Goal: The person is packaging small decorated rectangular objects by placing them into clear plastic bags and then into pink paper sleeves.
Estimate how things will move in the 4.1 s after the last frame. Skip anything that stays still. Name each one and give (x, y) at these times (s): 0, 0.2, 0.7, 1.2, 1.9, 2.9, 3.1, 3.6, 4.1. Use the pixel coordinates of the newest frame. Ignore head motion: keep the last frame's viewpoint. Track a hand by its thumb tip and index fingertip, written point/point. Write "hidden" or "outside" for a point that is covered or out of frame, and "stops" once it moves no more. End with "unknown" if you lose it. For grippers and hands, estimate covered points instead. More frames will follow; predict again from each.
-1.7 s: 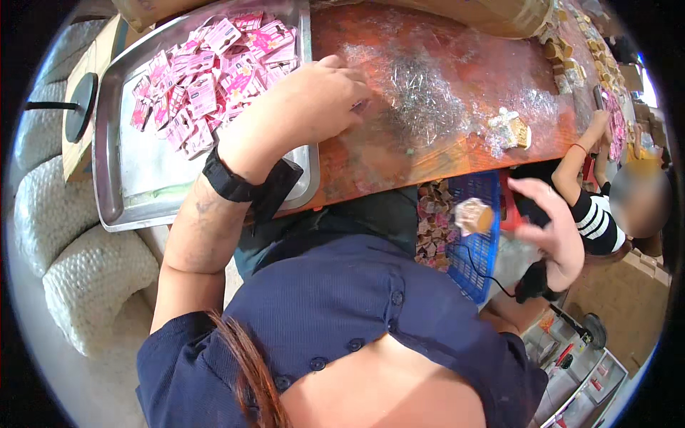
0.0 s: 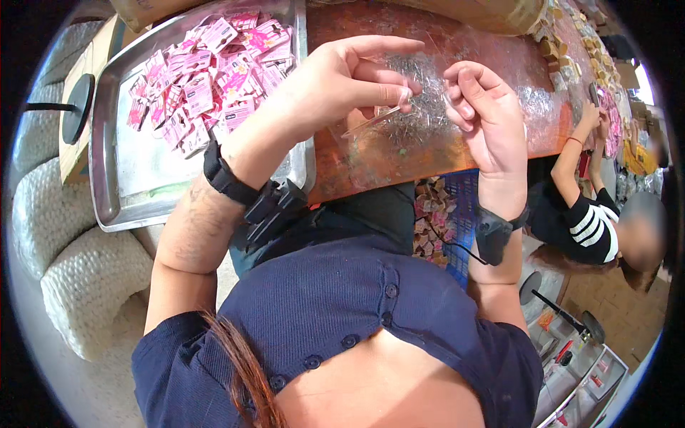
sprinkled toast-shaped toy: (515, 127) (515, 127) (515, 127) (515, 127) (515, 127) (476, 86) (475, 89) (478, 92) (484, 92)
pink paper tag: (370, 122) (372, 120) hidden hidden (384, 163) (366, 164) stops
left hand: (405, 96)/(413, 52) (402, 92)/(405, 46) (402, 88)/(411, 53) (417, 85)/(422, 71) (425, 121)/(427, 119) (433, 122)/(431, 129) (435, 120)/(431, 133) stops
right hand: (463, 72)/(445, 73) (461, 67)/(437, 65) (435, 90)/(433, 84) (433, 97)/(437, 101) (431, 106)/(441, 107) (441, 121)/(509, 67) (445, 121)/(516, 69) (447, 121)/(527, 77) (451, 118)/(532, 84)

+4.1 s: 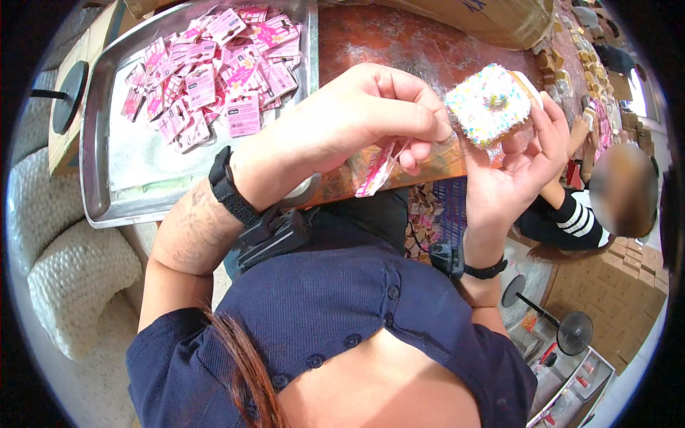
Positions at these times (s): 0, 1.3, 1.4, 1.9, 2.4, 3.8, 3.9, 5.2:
sprinkled toast-shaped toy: (491, 106) (511, 125) (527, 138) (537, 190) (547, 221) (461, 130) (456, 131) (521, 203)
pink paper tag: (380, 169) (386, 153) (388, 157) (433, 171) hidden hidden hidden (469, 190)
left hand: (445, 127)/(442, 138) (444, 107)/(443, 121) (450, 107)/(445, 124) (485, 133)/(477, 147) (526, 193)/(523, 184) (420, 157)/(429, 100) (424, 159)/(431, 96) (239, 27)/(244, 11)
right hand: (456, 127)/(537, 103) (489, 114)/(532, 99) (500, 130)/(552, 146) (534, 183)/(553, 175) (524, 224)/(560, 207) (459, 162)/(470, 89) (456, 161)/(466, 89) (506, 224)/(528, 184)

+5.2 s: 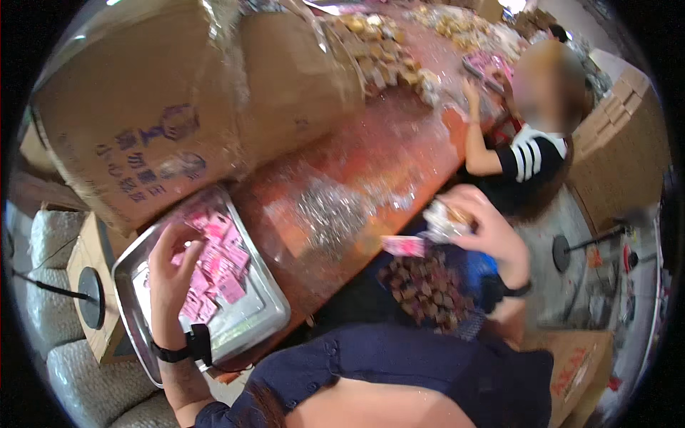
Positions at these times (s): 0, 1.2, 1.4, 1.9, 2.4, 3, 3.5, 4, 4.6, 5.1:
bunch of pink paper tags: (212, 265) (212, 256) (203, 252) (205, 259) (227, 242) (231, 249) (229, 252) (234, 259) (240, 282) (239, 304)
left hand: (197, 244)/(194, 232) (202, 273)/(188, 253) (184, 271)/(169, 248) (186, 279)/(175, 253) (229, 261)/(201, 214) (235, 265)/(206, 216) (241, 258)/(202, 212) (247, 255)/(207, 206) (242, 286)/(225, 239) (228, 333)/(225, 290)
right hand: (453, 243)/(444, 201) (420, 225)/(420, 211) (421, 224)/(421, 211) (423, 224)/(422, 212) (420, 240)/(420, 226) (408, 242)/(407, 227) stops

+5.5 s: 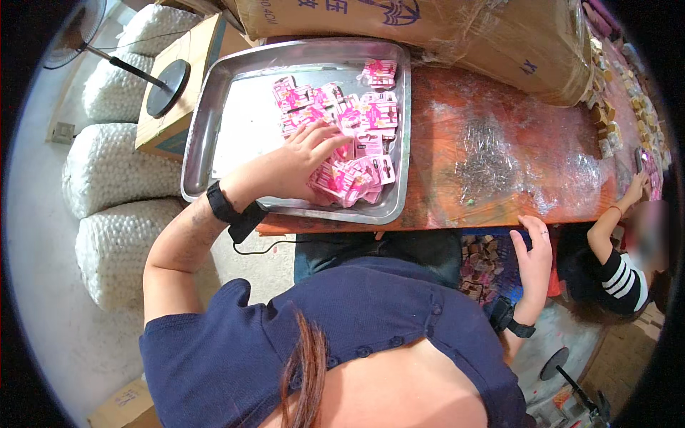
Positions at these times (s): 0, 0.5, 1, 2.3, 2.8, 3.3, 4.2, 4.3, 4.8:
bunch of pink paper tags: (345, 174) (351, 184) (354, 188) (313, 91) (440, 86) (455, 151) (447, 134) stops
left hand: (319, 198)/(350, 133) (334, 212)/(354, 160) (336, 212)/(351, 169) (321, 91)/(326, 84) (444, 52)/(463, 61) (474, 132)/(474, 131) (317, 111)/(300, 69) (306, 131)/(288, 83) (335, 174)/(333, 138)

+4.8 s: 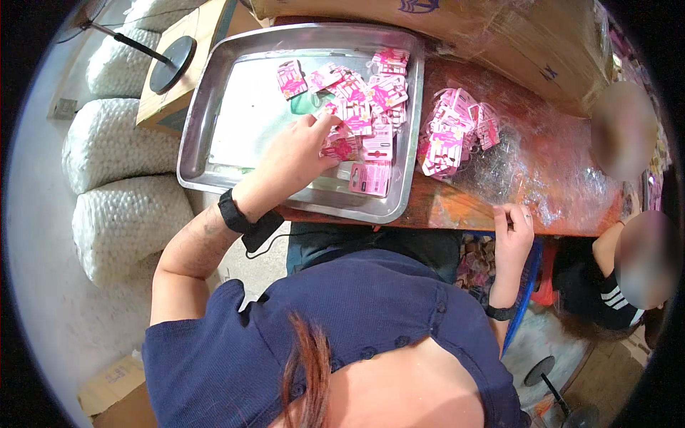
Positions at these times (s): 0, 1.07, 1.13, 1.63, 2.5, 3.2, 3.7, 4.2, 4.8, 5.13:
metal tray: (305, 120) (305, 120) (305, 120) (305, 120) (305, 120) (305, 120) (305, 120) (305, 120) (305, 120) (322, 106)
large cardboard box: (471, 34) (471, 34) (471, 34) (471, 34) hidden outside outside hidden hidden hidden
left hand: (340, 158)/(342, 120) (452, 148)/(465, 91) (445, 160)/(459, 95) (356, 77)/(331, 27) (212, 146)/(201, 124) (211, 158)/(203, 141) (205, 168)/(200, 149) (270, 132)/(262, 93) (223, 128)/(203, 114) (204, 149)/(191, 145)
right hand: (500, 211)/(505, 216) (608, 114)/(601, 111) (606, 84)/(603, 81) (561, 65)/(557, 68) (582, 46)/(558, 27) (581, 99)/(574, 83) (593, 134)/(594, 117) (608, 166)/(609, 159) (582, 191)/(599, 188) (587, 193)/(605, 192)

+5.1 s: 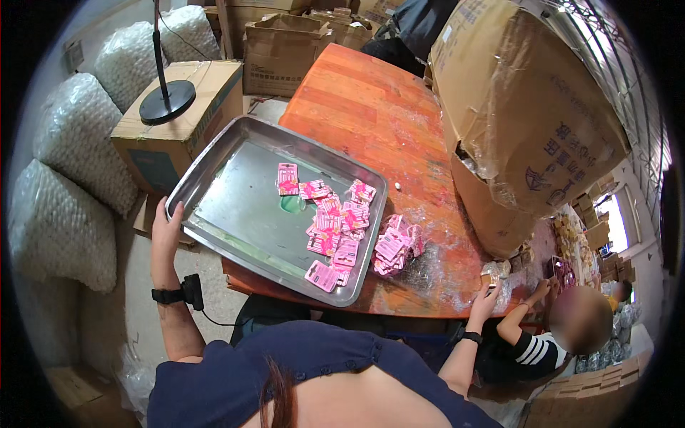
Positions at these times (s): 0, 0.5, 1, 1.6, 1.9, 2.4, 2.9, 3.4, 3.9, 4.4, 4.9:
large cardboard box: (522, 126) (522, 126) (522, 126) (522, 126) (522, 126) (522, 126) (522, 126) (522, 126) (500, 124) (465, 123) (436, 116)
left hand: (177, 205)/(163, 195) (182, 228)/(178, 207) (213, 209)/(201, 181) (220, 219)/(209, 193) (207, 217)/(186, 188) (209, 220)/(188, 189) (210, 221)/(192, 194) (214, 228)/(196, 198) (211, 227)/(195, 203) (207, 225)/(193, 204) (209, 232)/(196, 205)
right hand: (487, 284)/(503, 279) (486, 285)/(501, 281) (485, 286)/(500, 283) (483, 286)/(498, 281) (482, 286)/(499, 280) (484, 286)/(501, 280) (486, 285)/(501, 281) (504, 277)/(526, 277) (509, 214)/(528, 204) (491, 157)/(501, 161) (438, 114)/(457, 130)

